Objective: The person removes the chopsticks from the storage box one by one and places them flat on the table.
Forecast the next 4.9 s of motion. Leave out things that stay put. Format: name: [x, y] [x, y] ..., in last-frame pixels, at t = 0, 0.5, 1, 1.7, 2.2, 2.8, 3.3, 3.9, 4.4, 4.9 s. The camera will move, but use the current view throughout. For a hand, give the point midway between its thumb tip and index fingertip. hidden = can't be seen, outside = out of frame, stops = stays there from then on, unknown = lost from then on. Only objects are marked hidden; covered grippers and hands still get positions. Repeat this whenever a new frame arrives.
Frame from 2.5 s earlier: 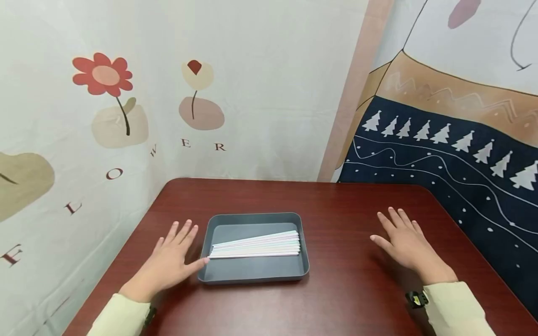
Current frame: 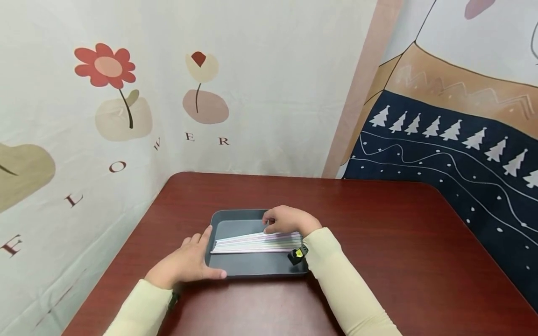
light blue chopstick: [257, 234] [257, 234] [257, 234] [256, 234] [258, 233] [258, 232] [258, 229] [260, 222] [284, 210] [317, 206]
right hand: [257, 231] [251, 235] [250, 234] [250, 234] [250, 234] [250, 234] [248, 231] [251, 223] [274, 212] [306, 207]

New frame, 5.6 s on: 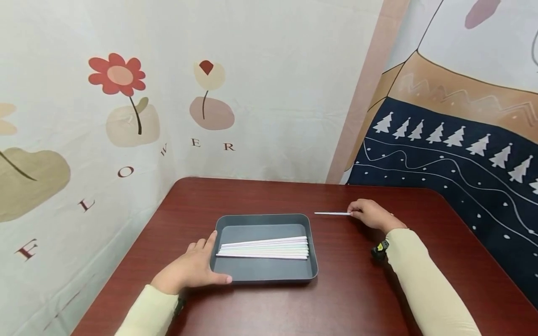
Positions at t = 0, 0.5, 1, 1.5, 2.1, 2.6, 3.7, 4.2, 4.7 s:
right hand: [343, 215] [350, 217] [350, 217] [348, 212] [313, 208] [281, 214] [253, 240] stops

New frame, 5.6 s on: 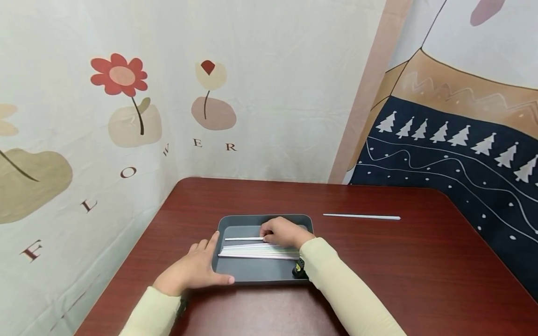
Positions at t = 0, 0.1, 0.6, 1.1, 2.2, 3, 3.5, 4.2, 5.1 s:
cream chopstick: [266, 238] [266, 238] [265, 234] [267, 229] [313, 215] [360, 222] [367, 225] stops
right hand: [256, 240] [255, 240] [254, 236] [256, 231] [302, 217] [350, 223] [357, 226] [352, 225] [352, 224]

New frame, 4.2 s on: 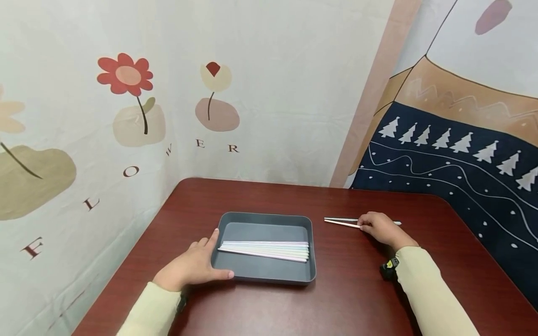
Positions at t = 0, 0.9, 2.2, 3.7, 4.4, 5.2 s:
right hand: [353, 229] [353, 228] [274, 222] [258, 240] [258, 240] [257, 235]

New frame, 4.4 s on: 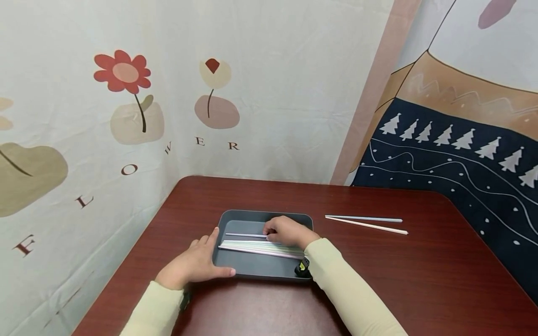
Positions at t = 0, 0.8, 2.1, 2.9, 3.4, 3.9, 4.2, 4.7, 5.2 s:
lavender chopstick: [267, 236] [269, 231] [325, 223] [363, 230] [367, 232] stops
right hand: [258, 239] [258, 233] [316, 224] [354, 230] [357, 232] [357, 233] [356, 232] [356, 231] [326, 219]

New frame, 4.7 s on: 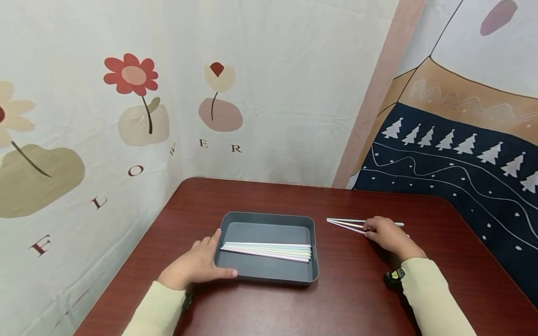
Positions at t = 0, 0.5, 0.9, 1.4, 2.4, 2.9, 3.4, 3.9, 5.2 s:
pale pink chopstick: [268, 244] [268, 244] [268, 244] [268, 244] [268, 244] [270, 241] [270, 241] [269, 240] [275, 223]
right hand: [358, 234] [328, 221] [288, 222] [262, 234] [260, 244] [260, 242] [260, 243] [259, 243] [266, 225]

